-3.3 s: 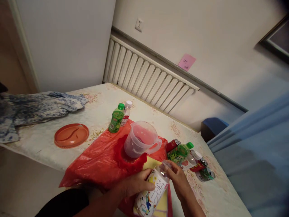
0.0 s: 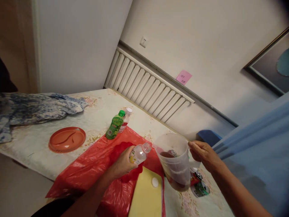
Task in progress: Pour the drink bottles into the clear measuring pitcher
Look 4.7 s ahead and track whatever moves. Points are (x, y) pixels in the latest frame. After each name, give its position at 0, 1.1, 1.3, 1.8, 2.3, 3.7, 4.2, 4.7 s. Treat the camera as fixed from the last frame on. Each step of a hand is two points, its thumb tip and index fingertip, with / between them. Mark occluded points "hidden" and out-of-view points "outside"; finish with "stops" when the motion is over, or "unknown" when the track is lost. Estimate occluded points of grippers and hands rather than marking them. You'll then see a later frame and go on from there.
clear measuring pitcher: (174, 162) (175, 158) (175, 158) (175, 158) (176, 158) (174, 160) (170, 161) (165, 155)
left hand: (136, 165)/(139, 149) (135, 165)/(138, 149) (135, 165)/(138, 149) (136, 165)/(138, 149) (135, 165)/(139, 149) (134, 166)/(138, 150) (135, 166)/(138, 150) (139, 170)/(142, 152)
right hand: (188, 141)/(196, 153) (180, 138)/(191, 147) (179, 138)/(191, 145) (179, 138)/(191, 145) (180, 138)/(192, 144) (180, 140)/(191, 148) (180, 143)/(189, 154) (184, 143)/(190, 156)

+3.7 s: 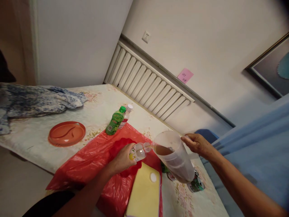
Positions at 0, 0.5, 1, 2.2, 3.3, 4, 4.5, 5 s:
clear bottle with white and yellow label: (136, 153) (137, 153) (139, 155) (151, 194) (154, 192) stops
white bottle cap: (153, 177) (153, 177) (153, 177) hidden (177, 173) (176, 177) stops
clear measuring pitcher: (174, 156) (169, 157) (165, 152) (138, 142) stops
left hand: (134, 161)/(138, 146) (134, 161)/(138, 146) (138, 165)/(142, 148) (144, 214)/(154, 187) (152, 208)/(159, 185) (155, 205)/(160, 184) stops
right hand: (180, 137)/(190, 145) (180, 140)/(188, 151) (184, 140)/(189, 153) unknown

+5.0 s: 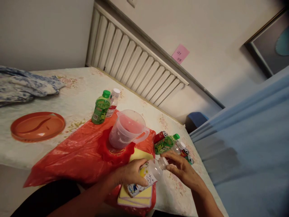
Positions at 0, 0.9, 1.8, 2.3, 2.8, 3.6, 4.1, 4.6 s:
clear bottle with white and yellow label: (145, 175) (148, 171) (190, 174) (186, 159) (179, 157) (177, 154) stops
white bottle cap: (165, 162) (163, 157) (203, 170) (193, 152) (185, 150) (182, 147) stops
left hand: (146, 187)/(152, 167) (148, 180)/(151, 162) (142, 168)/(143, 163) stops
right hand: (166, 165)/(161, 158) (153, 173)/(152, 163) (191, 175)/(191, 171) (186, 159)/(186, 155) (178, 165)/(180, 159) (176, 162)/(177, 157) stops

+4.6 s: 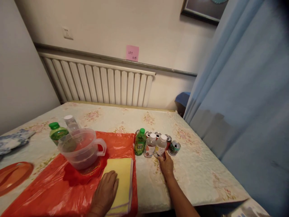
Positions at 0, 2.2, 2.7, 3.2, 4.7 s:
clear bottle with white and yellow label: (160, 147) hidden hidden hidden (89, 164)
white bottle cap: (164, 137) hidden hidden hidden (134, 147)
green tea bottle: (60, 137) (56, 146) (28, 152) (99, 192) (100, 196)
green bottle cap: (54, 125) (48, 132) (36, 130) (87, 161) hidden
right hand: (160, 157)/(163, 149) (51, 137)/(45, 131) (35, 133)/(33, 130) (91, 165)/(97, 163) (107, 154)/(111, 150)

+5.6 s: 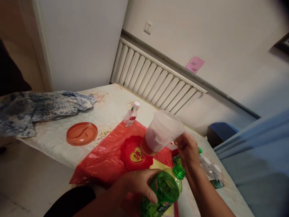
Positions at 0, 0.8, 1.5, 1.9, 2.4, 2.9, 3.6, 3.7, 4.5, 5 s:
clear measuring pitcher: (161, 133) (191, 148) (189, 156) (189, 154) (191, 152) (191, 150) stops
green tea bottle: (163, 192) (149, 149) stops
left hand: (159, 208)/(173, 186) (148, 156)/(150, 138) (144, 158)/(151, 141) (144, 158)/(151, 142) (144, 158)/(151, 142) (144, 158)/(152, 141) (145, 158)/(153, 142) stops
right hand: (183, 132)/(186, 143) (215, 139)/(222, 153) (206, 140)/(214, 151) (201, 138)/(209, 147) (201, 135)/(210, 144) (199, 134)/(209, 142) (198, 132)/(204, 139) stops

